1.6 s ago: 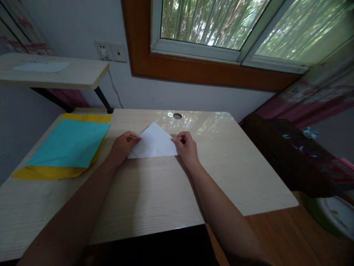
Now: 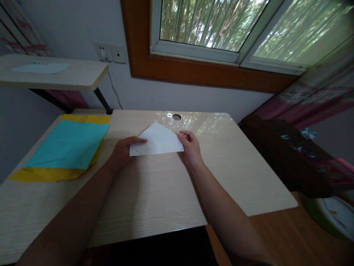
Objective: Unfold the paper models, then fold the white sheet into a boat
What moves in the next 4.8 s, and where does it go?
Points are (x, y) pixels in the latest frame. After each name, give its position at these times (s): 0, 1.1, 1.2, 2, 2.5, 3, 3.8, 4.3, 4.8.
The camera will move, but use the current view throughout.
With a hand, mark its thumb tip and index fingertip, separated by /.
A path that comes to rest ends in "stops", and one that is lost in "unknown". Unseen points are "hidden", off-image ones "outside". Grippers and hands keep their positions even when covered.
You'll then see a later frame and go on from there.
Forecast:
folded white paper: (157, 141) (154, 135) (155, 133) (158, 130) (157, 130) (155, 140) (158, 141) (160, 146) (162, 147)
left hand: (146, 152)/(146, 142) (144, 147)/(145, 143) (143, 144)/(144, 143) (141, 138)/(135, 132) (138, 138)/(133, 136) (136, 139)/(136, 137) (140, 142)/(138, 140) (140, 142)/(139, 141) (143, 143)/(143, 133)
right hand: (179, 135)/(180, 133) (176, 141)/(175, 140) (177, 140)/(175, 140) (178, 138)/(181, 132) (179, 138)/(181, 136) (180, 141)/(182, 138) (182, 136)/(183, 135) (180, 137)/(182, 134) (182, 136)/(185, 132)

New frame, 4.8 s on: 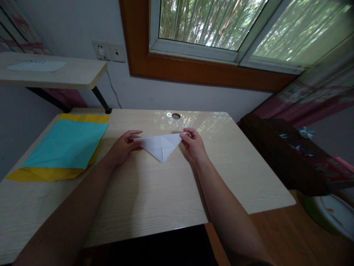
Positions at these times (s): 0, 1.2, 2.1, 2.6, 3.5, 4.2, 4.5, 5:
folded white paper: (161, 146) (147, 146) (151, 145) (154, 145) stops
left hand: (142, 142)/(142, 132) (134, 134)/(133, 128) (136, 134)/(135, 130) (134, 133)/(135, 130) (145, 143)/(141, 134) (140, 137)/(137, 130) (140, 137)/(137, 132) (141, 139)/(139, 144)
right hand: (181, 135)/(185, 131) (169, 145)/(168, 145) (170, 141)/(171, 136) (175, 136)/(174, 133) (174, 138)/(178, 131) (174, 138)/(175, 135) (174, 137)/(176, 138) (176, 136)/(178, 135)

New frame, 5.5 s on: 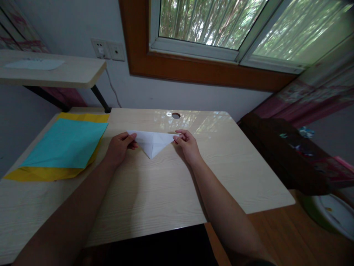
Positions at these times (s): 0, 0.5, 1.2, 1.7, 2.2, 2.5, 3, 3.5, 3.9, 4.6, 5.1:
folded white paper: (152, 142) (153, 142) (154, 142) (153, 141) (152, 142) (152, 144) (151, 143) (152, 146) (153, 146) (160, 146) (158, 147)
left hand: (136, 135)/(135, 141) (134, 134)/(135, 140) (132, 133)/(135, 140) (138, 135)/(137, 141) (139, 136)/(137, 137) (140, 138)/(136, 129) (138, 136)/(135, 131) (140, 138)/(137, 134) (141, 138)/(139, 135) (143, 143)/(141, 139) (141, 140)/(140, 142)
right hand: (174, 137)/(176, 132) (177, 135)/(179, 130) (178, 135)/(179, 130) (178, 134)/(179, 130) (172, 139)/(174, 135) (172, 139)/(172, 137) (171, 143)/(170, 137) (172, 141)/(171, 142) (172, 140)/(172, 141) (176, 137)/(176, 139) (175, 139)/(175, 141)

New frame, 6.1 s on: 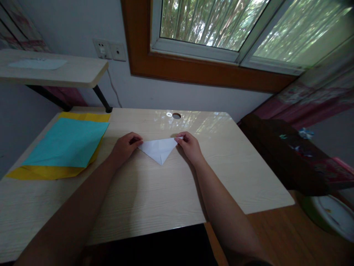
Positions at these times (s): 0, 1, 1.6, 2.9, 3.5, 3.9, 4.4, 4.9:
folded white paper: (160, 149) (164, 148) (157, 135) (158, 125) (163, 129) (163, 131) stops
left hand: (143, 142)/(141, 140) (146, 147)/(147, 140) (141, 138)/(141, 132) (137, 135)/(139, 130) (142, 141)/(146, 135) (142, 142)/(147, 136) (144, 145)/(150, 140) (150, 150)/(156, 144)
right hand: (176, 138)/(176, 137) (183, 132)/(181, 132) (179, 134)/(182, 129) (168, 143)/(167, 131) (167, 144)/(165, 133) (167, 144)/(166, 134) (167, 144)/(164, 135) (168, 144)/(163, 139)

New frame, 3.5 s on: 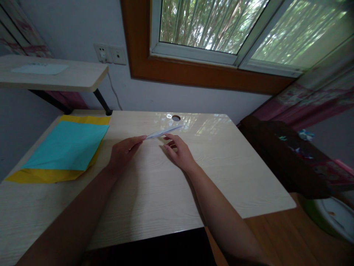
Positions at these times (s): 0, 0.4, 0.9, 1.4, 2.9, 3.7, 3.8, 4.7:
folded white paper: (162, 132) (162, 134) (163, 137) (164, 135) (149, 145) (153, 143) (153, 143) (157, 143)
left hand: (141, 144)/(146, 138) (141, 145)/(146, 139) (143, 148)/(149, 142) (150, 153)/(156, 147) (139, 142)/(140, 138) (141, 143)/(141, 144) (141, 144)/(141, 144) (149, 154)/(146, 147)
right hand: (166, 147)/(165, 136) (166, 146)/(165, 137) (166, 147)/(164, 138) (167, 147)/(162, 142) (165, 152)/(159, 151) (172, 149)/(167, 149) (173, 149)/(168, 149) (172, 146)/(171, 145)

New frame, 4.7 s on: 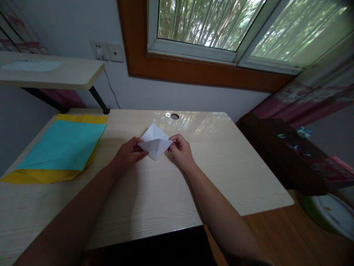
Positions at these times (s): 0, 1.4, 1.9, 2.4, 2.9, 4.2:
folded white paper: (155, 142) (152, 143) (154, 145) (150, 154) (150, 158) (150, 150)
left hand: (147, 153)/(144, 146) (143, 141)/(140, 143) (143, 141)/(136, 141) (147, 148)/(143, 132) (147, 146)/(146, 142) (145, 142)/(144, 136)
right hand: (170, 145)/(170, 143) (165, 142)/(168, 145) (166, 141)/(171, 142) (161, 147)/(166, 146) (161, 147)/(165, 145) (159, 149)/(159, 148)

